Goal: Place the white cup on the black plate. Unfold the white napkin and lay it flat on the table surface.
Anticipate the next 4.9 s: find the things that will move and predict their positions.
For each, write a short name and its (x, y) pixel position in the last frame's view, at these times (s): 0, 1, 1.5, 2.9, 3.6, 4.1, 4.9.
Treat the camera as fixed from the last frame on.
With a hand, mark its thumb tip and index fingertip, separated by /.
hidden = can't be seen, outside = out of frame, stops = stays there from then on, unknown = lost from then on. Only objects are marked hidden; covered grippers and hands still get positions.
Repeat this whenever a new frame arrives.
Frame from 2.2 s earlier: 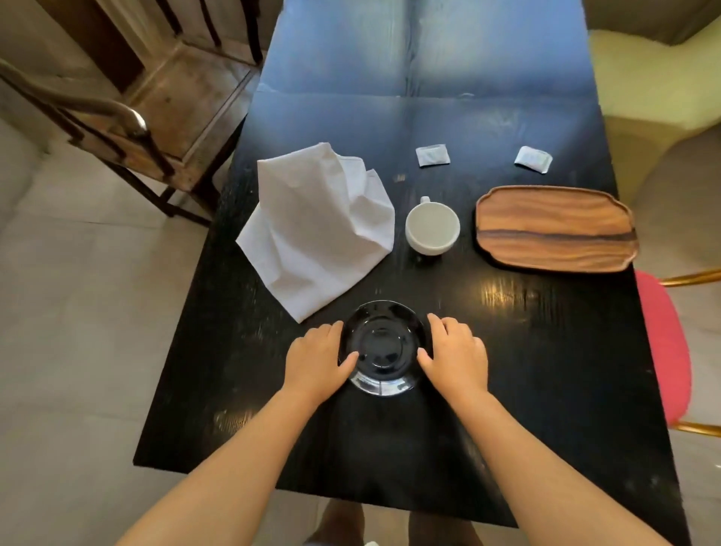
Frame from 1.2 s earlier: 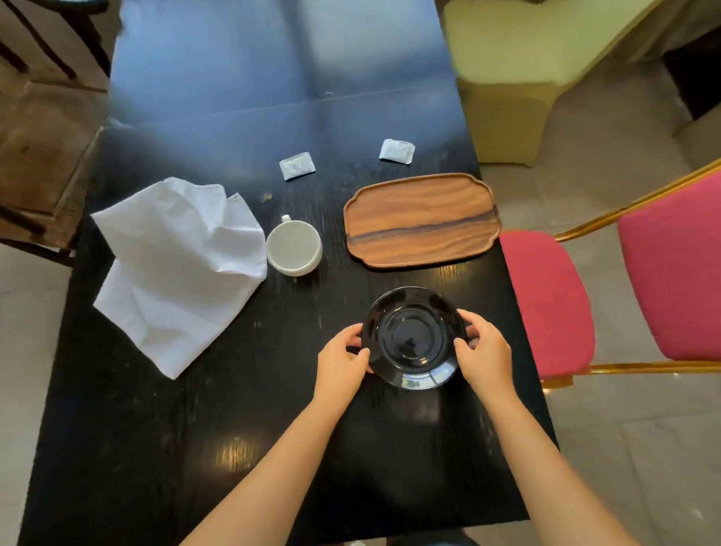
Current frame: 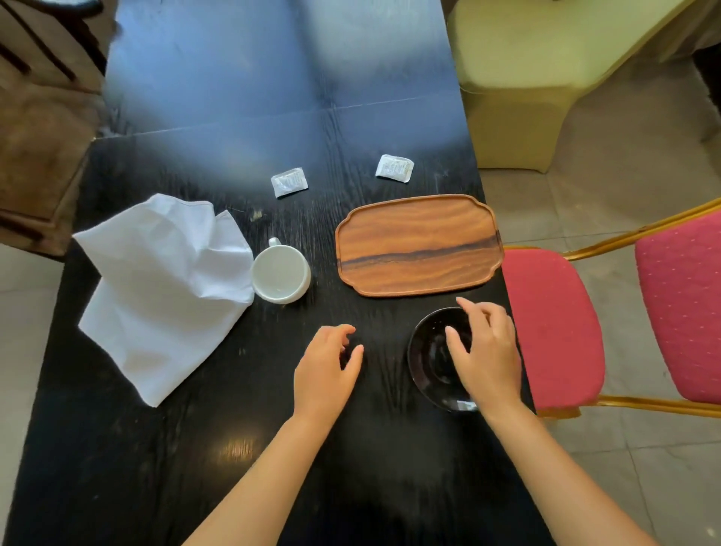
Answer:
white cup: (281, 274) (291, 282) (378, 313) (458, 357) (461, 356) (471, 350) (471, 350)
left hand: (354, 346)/(347, 322) (270, 306)/(257, 279) (355, 333)/(354, 309) (438, 370)/(426, 343) (428, 372)/(420, 351) (250, 385)/(242, 364) (125, 410)/(134, 368)
right hand: (440, 329)/(452, 295) (315, 300)/(325, 295) (406, 346)/(401, 308) (492, 372)/(491, 343) (496, 371)/(497, 341) (313, 376)/(306, 343) (148, 438)/(164, 398)

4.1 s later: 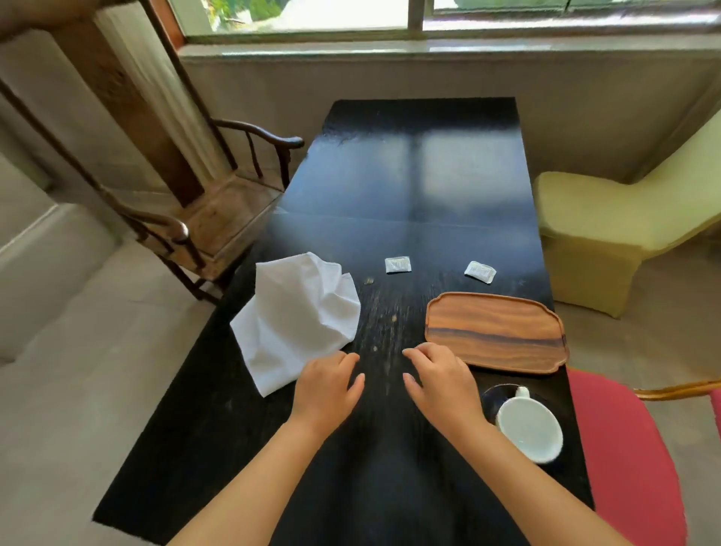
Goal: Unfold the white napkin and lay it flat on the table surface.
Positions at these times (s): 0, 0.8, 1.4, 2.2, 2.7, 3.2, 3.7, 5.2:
white cloth napkin: (296, 315) (287, 315) (285, 308) (246, 328) (249, 326) (238, 218) (250, 341) (280, 427)
left hand: (362, 376)/(358, 362) (243, 389)/(260, 359) (268, 351)/(271, 351) (204, 315)/(209, 319) (145, 276)/(154, 279) (54, 101)/(75, 106) (142, 384)/(153, 384) (260, 499)/(266, 458)
right hand: (407, 384)/(408, 357) (251, 416)/(271, 389) (283, 355)/(289, 343) (250, 272)/(243, 272) (306, 240)/(302, 245) (345, 120)/(348, 123) (350, 422)/(341, 415) (276, 502)/(297, 463)

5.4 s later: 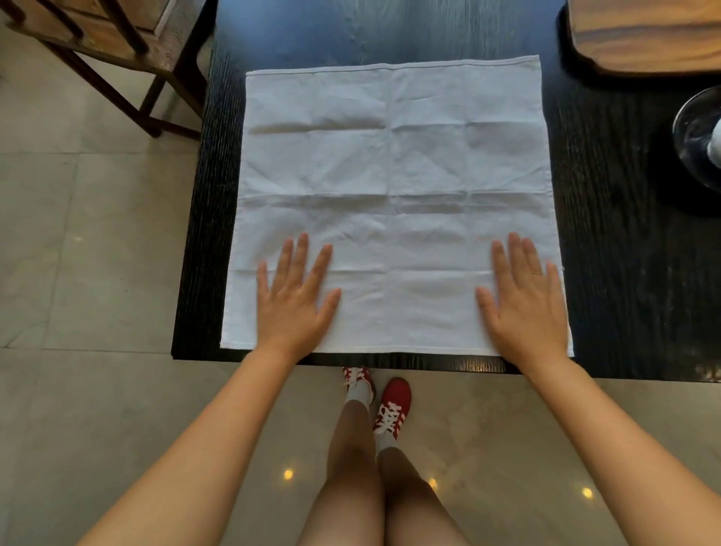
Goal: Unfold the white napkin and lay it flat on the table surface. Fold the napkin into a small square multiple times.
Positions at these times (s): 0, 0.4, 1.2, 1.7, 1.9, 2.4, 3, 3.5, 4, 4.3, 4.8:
white cloth napkin: (392, 206) (385, 201) (384, 202) (386, 202) (387, 204) (383, 192) (385, 214) (383, 242) (384, 230) (385, 196) (385, 190)
left hand: (336, 288)/(322, 242) (368, 231)/(360, 184) (367, 136)/(363, 87) (315, 119)/(310, 74) (312, 120)/(310, 75) (327, 239)/(323, 201) (293, 363)/(310, 332) (294, 374)/(299, 363) (261, 256)/(270, 254) (263, 137)/(268, 135) (278, 124)/(282, 125)
right hand: (481, 286)/(503, 239) (416, 225)/(424, 180) (395, 136)/(402, 90) (454, 108)/(460, 66) (455, 106)/(461, 67) (452, 230)/(454, 194) (480, 376)/(463, 333) (495, 383)/(486, 379) (515, 257)/(503, 255) (490, 135)/(489, 134) (471, 114)/(471, 120)

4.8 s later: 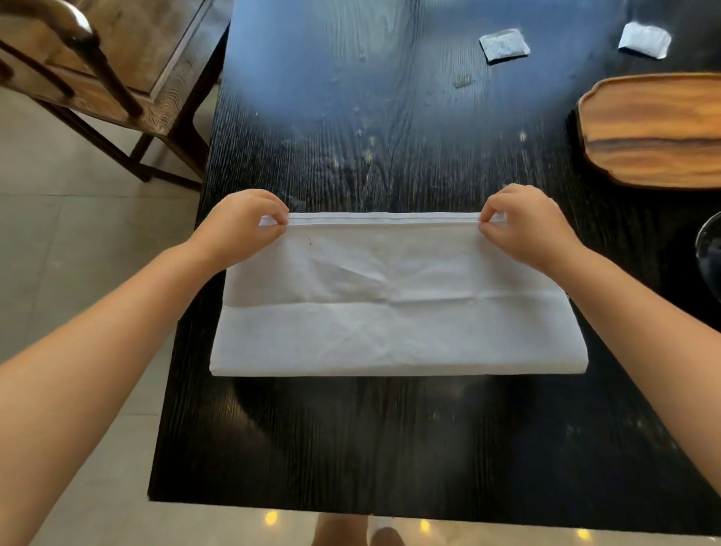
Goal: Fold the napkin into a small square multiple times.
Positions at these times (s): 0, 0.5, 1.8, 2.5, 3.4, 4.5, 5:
white cloth napkin: (393, 295) (395, 287) (412, 353) (411, 354) (415, 358) (420, 400) (431, 407)
left hand: (280, 225)/(283, 225) (286, 208)/(288, 207) (324, 321)/(309, 271) (360, 409)/(338, 346) (332, 413)/(301, 344) (461, 470)/(447, 405) (471, 472)/(462, 407)
right hand: (485, 222)/(484, 226) (488, 209)/(488, 208) (503, 308)/(522, 264) (502, 309)/(521, 264) (455, 414)/(466, 359) (598, 489)/(630, 466) (625, 480)/(619, 478)

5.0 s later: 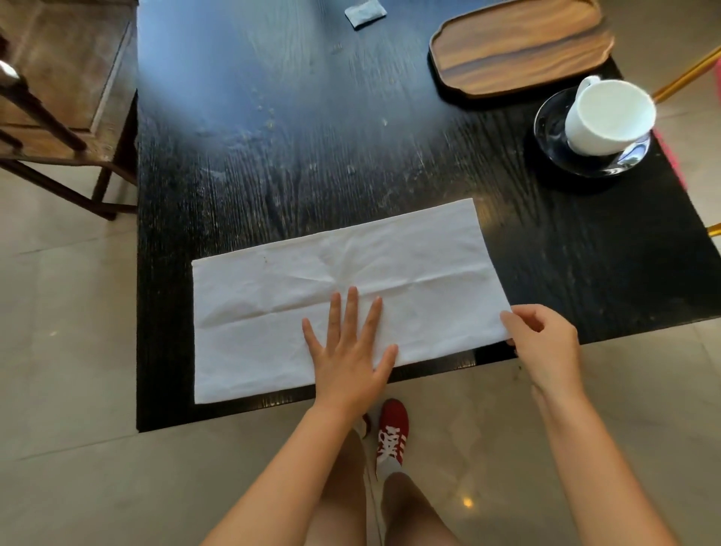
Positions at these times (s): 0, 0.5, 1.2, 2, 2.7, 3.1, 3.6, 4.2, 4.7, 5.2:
white cloth napkin: (347, 299) (313, 308) (262, 311) (270, 315) (342, 311) stops
left hand: (390, 343)/(375, 296) (414, 226)/(403, 234) (204, 278)/(212, 270) (193, 301)/(188, 287) (284, 308)/(275, 268) (287, 310)/(275, 269) (285, 309)/(274, 267) (382, 351)/(378, 305) (332, 373)/(323, 325) (298, 396)/(306, 369)
right hand: (503, 314)/(500, 314) (390, 295)/(389, 293) (197, 356)/(189, 343) (212, 385)/(210, 348) (297, 350)/(297, 305) (322, 286)/(329, 244) (357, 327)/(362, 276) (409, 343)/(419, 298) (410, 345)/(411, 301) (438, 368)/(420, 348)

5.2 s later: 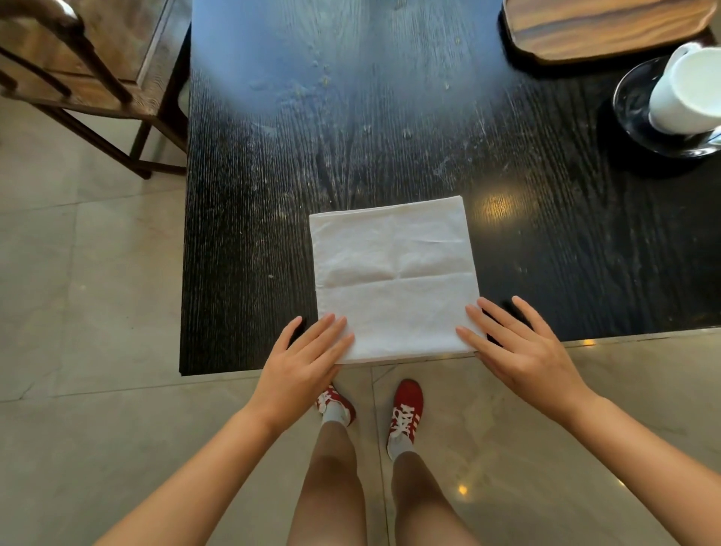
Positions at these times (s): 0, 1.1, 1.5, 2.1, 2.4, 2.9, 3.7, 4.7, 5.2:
white cloth napkin: (394, 279) (399, 273) (397, 274) (395, 273) (398, 272) (396, 278) (375, 293) (369, 286) (361, 251)
left hand: (339, 357)/(348, 331) (322, 243)/(326, 237) (321, 245)/(328, 242) (392, 274)/(385, 239) (380, 283)/(370, 236) (352, 263)/(340, 224) (410, 268)/(414, 212) (337, 323)/(348, 290) (333, 275)/(336, 272)
right hand: (483, 344)/(466, 322) (472, 229)/(472, 231) (465, 230)/(464, 233) (407, 275)/(409, 238) (427, 276)/(435, 226) (425, 306)/(443, 259) (426, 352)/(403, 346) (414, 337)/(402, 323) (392, 213)/(382, 205)

